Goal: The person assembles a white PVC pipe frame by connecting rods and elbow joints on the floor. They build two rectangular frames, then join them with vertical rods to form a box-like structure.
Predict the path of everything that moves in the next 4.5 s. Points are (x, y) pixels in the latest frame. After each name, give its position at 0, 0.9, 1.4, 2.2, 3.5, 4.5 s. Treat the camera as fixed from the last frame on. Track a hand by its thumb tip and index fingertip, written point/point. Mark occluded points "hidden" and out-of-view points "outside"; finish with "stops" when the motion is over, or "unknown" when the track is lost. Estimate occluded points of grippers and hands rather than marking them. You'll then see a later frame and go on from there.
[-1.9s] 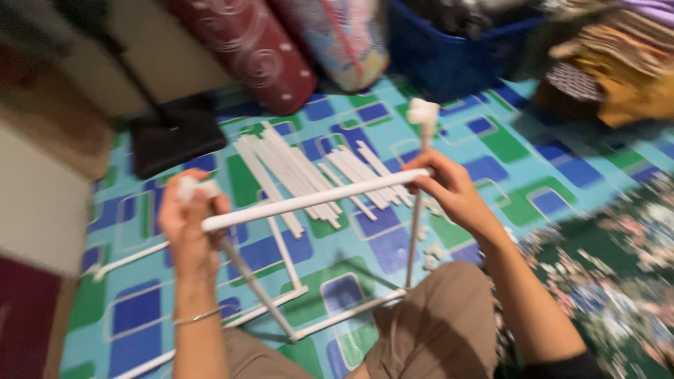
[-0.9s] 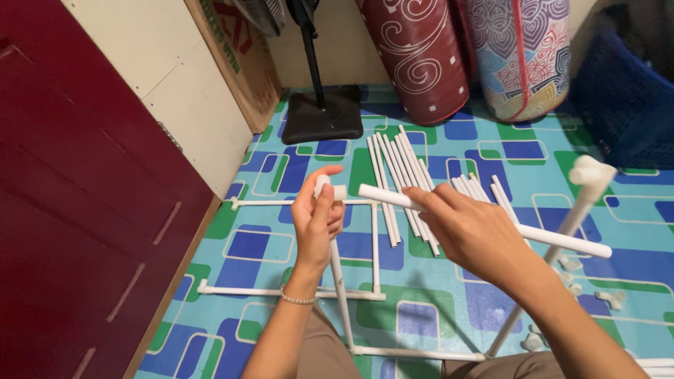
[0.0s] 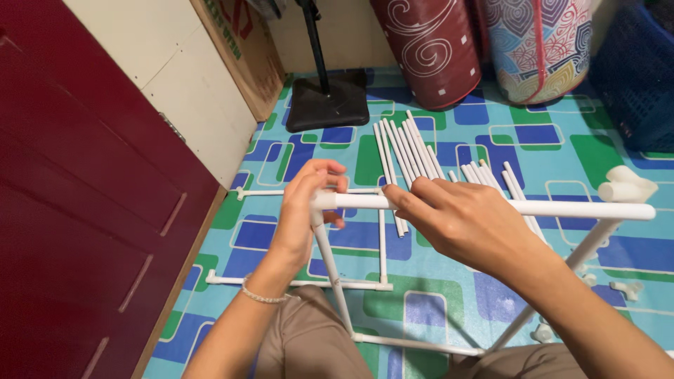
white PVC pipe frame: (442, 272) (430, 273) (436, 276) (466, 278) (436, 278) (432, 274)
white PVC rod: (490, 206) (472, 207) (473, 224) (471, 218) (435, 225) (439, 199)
left hand: (319, 171)/(339, 171) (294, 174)/(325, 179) (298, 148)/(341, 169) (476, 234)/(473, 175) (588, 251)/(562, 226) (545, 229)/(511, 199)
right hand: (404, 216)/(390, 190) (352, 216)/(356, 212) (364, 223)/(376, 207) (499, 250)/(503, 232) (663, 221)/(632, 219) (619, 180)/(580, 189)

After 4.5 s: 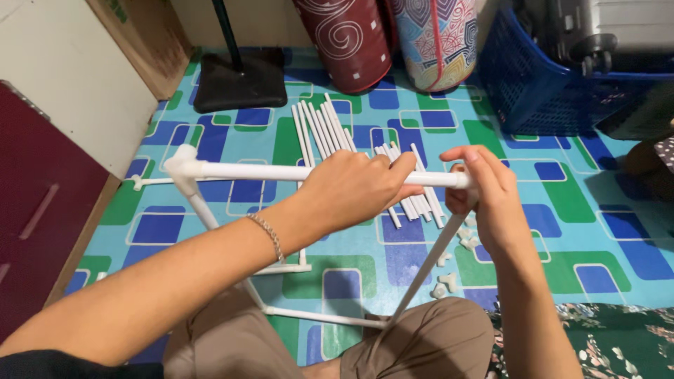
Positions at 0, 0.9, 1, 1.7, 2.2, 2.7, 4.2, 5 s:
white PVC pipe frame: (326, 248) (332, 245) (329, 246) (342, 224) (351, 207) (355, 203) (379, 215) (475, 209)
white PVC rod: (329, 175) (344, 170) (334, 176) (359, 153) (368, 133) (370, 127) (402, 117) (479, 129)
left hand: (417, 197)/(390, 173) (409, 187)/(389, 168) (407, 186)/(384, 176) (335, 172)/(322, 111) (228, 116)/(236, 129) (238, 132)/(243, 127) (307, 215)/(311, 223) (426, 210)/(423, 202)
right hand: (470, 152)/(445, 161) (498, 147)/(444, 167) (489, 145)/(448, 179) (517, 132)/(470, 158) (513, 125)/(475, 152) (523, 153)/(474, 150) (436, 254)/(429, 255) (544, 223)/(543, 220)

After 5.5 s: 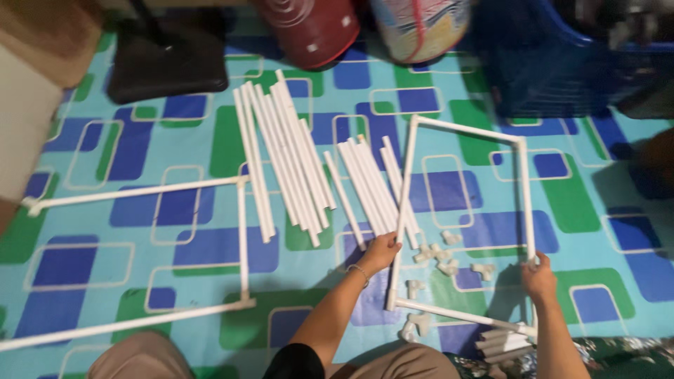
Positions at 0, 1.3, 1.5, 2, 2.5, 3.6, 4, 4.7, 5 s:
white PVC rod: (469, 130) (478, 140) stops
white PVC pipe frame: (126, 259) (190, 219) (214, 245) (266, 187) (285, 221) outside outside (237, 334) (239, 319)
white PVC rod: (345, 201) (362, 178) (349, 185) (424, 158) (442, 199) (651, 243) (560, 264) (462, 232) (444, 234)
left hand: (402, 243)/(401, 232) (188, 327)/(188, 311) outside (189, 363)/(210, 348) (27, 199)/outside outside outside (456, 254)/(453, 204) (453, 209)/(438, 184)
right hand: (517, 254)/(539, 239) (362, 215)/(369, 210) (349, 209)/(348, 220) (372, 202)/(386, 204) (405, 253)/(415, 248) outside/(506, 323) (447, 375)/(444, 299) (438, 268)/(420, 253) (437, 254)/(413, 242)

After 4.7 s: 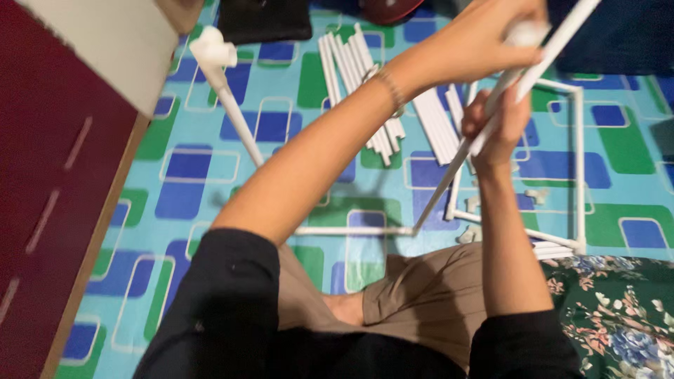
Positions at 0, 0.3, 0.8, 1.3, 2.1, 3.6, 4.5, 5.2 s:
white PVC pipe frame: (363, 147) (361, 143) (357, 154) (363, 161) (379, 131) (310, 125) (327, 144) (329, 155)
white PVC rod: (537, 69) (523, 71) (558, 23) (578, 81) (621, 42) (348, 54) (362, 71) (373, 88)
left hand: (540, 57)/(539, 28) (536, 40)/(522, 34) (501, 76)/(533, 37) (544, 83)/(545, 37) (259, 45)/(264, 19) (173, 33)/(194, 28) (193, 53)/(205, 41) (174, 56)/(222, 46)
right hand: (519, 87)/(501, 92) (521, 72)/(499, 80) (506, 104)/(481, 104) (519, 118)/(518, 89) (545, 93)/(523, 98) (391, 72)/(369, 31) (379, 79)/(372, 72) (342, 101)/(342, 72)

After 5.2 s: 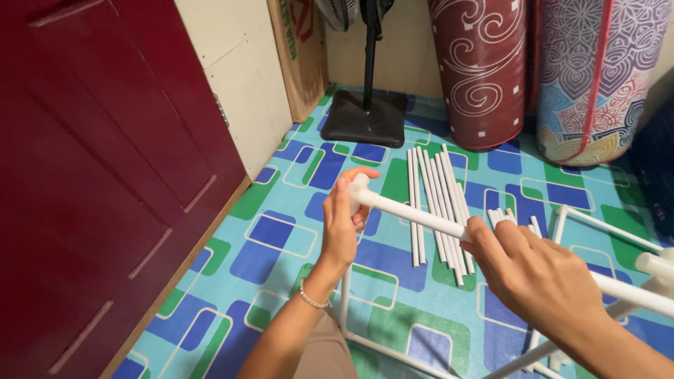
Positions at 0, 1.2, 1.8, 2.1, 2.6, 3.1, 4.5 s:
white PVC pipe frame: (453, 295) (448, 291) (455, 296) (457, 297) (468, 296) (467, 306) (457, 277)
white PVC rod: (511, 247) (478, 241) (471, 229) (481, 233) (489, 230) (482, 230) (488, 175)
left hand: (341, 178)/(376, 176) (351, 210)/(347, 179) (389, 213)/(344, 159) (572, 290)/(599, 244) (606, 272)/(594, 258) (594, 276)/(594, 259) (408, 157)/(393, 148)
right hand: (474, 248)/(481, 225) (633, 243)/(623, 197) (657, 303)/(649, 271) (655, 295)/(648, 267) (651, 275)/(653, 264) (652, 278)/(642, 261) (600, 195)/(596, 189)

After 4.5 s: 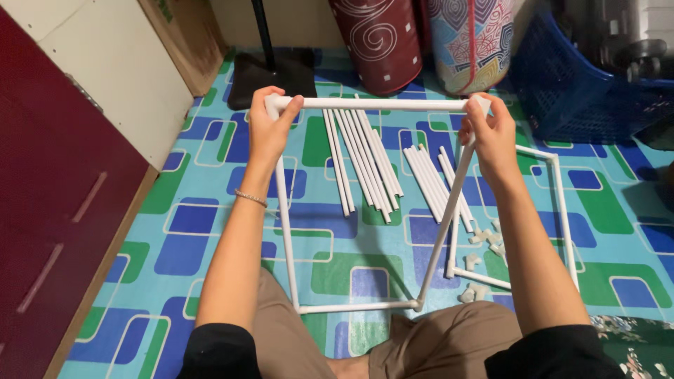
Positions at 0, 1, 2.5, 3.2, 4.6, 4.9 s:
white PVC pipe frame: (369, 208) (374, 219) (364, 177) (390, 151) (538, 194) (529, 182)
white PVC rod: (377, 104) (381, 115) (387, 41) (417, 15) (563, 106) (553, 94)
left hand: (299, 101)/(283, 95) (300, 111)/(284, 111) (282, 77)/(287, 103) (297, 162)/(302, 176) (463, 204)/(466, 202) (453, 195)/(453, 194)
right hand: (471, 103)/(469, 99) (474, 111)/(474, 104) (472, 120)/(460, 122) (475, 127)/(465, 134) (610, 262)/(592, 267) (600, 246)/(583, 252)

